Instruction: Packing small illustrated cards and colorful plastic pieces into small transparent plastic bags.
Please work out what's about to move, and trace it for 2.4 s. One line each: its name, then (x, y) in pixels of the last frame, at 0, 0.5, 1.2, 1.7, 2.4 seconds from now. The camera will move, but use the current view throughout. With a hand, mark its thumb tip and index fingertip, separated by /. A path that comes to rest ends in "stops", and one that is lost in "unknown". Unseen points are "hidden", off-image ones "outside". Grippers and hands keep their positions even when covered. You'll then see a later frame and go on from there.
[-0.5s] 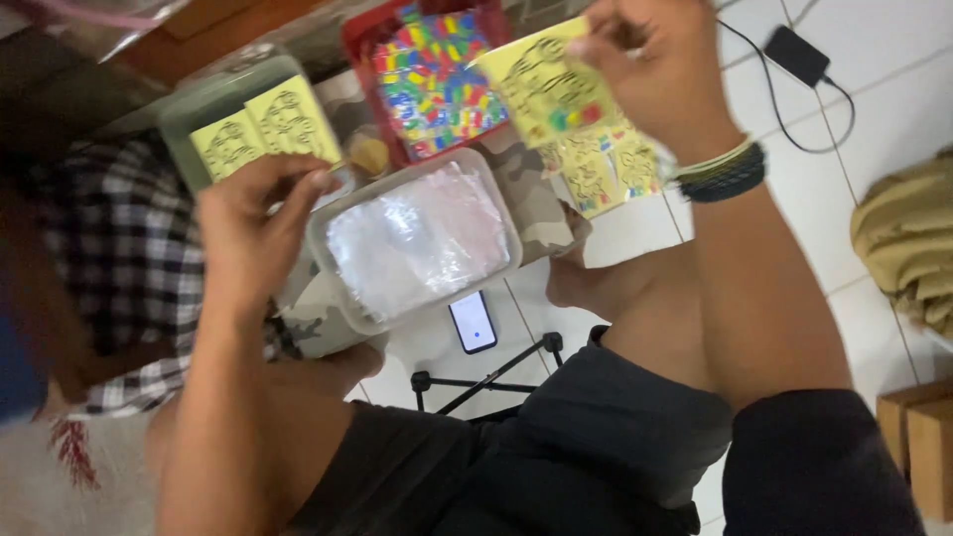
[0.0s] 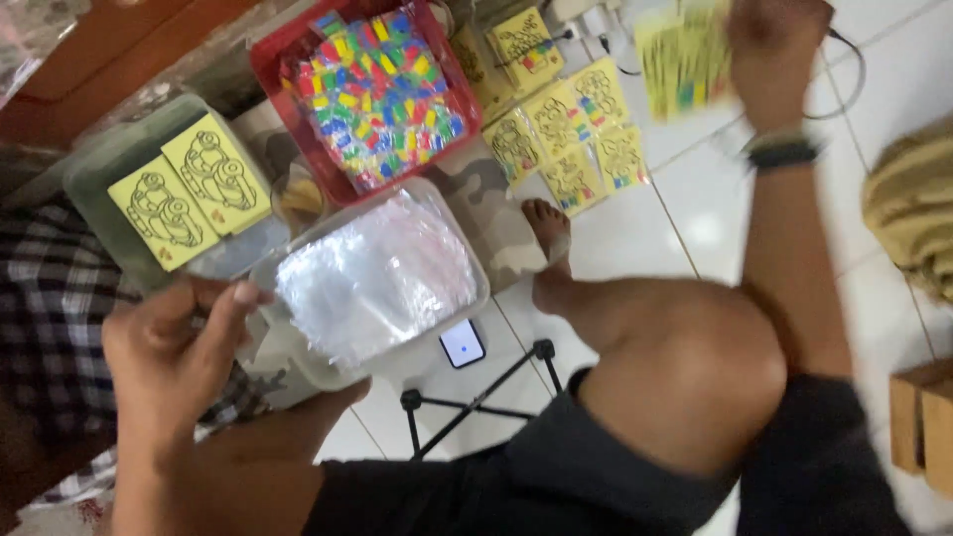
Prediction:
bagged yellow card with colorful pieces: (685, 63) (582, 171) (578, 160) (514, 297) hidden
empty transparent plastic bag: hidden hidden hidden (385, 266) (272, 267)
left hand: (251, 289)/(248, 298) (212, 311)/(218, 327) (251, 303)/(247, 304) (374, 268)/(367, 248) (218, 285)/(219, 261)
right hand: (736, 16)/(746, 8) (586, 144)/(590, 139) (577, 177)/(573, 159) (454, 122)/(436, 69) (300, 238)/(286, 229)

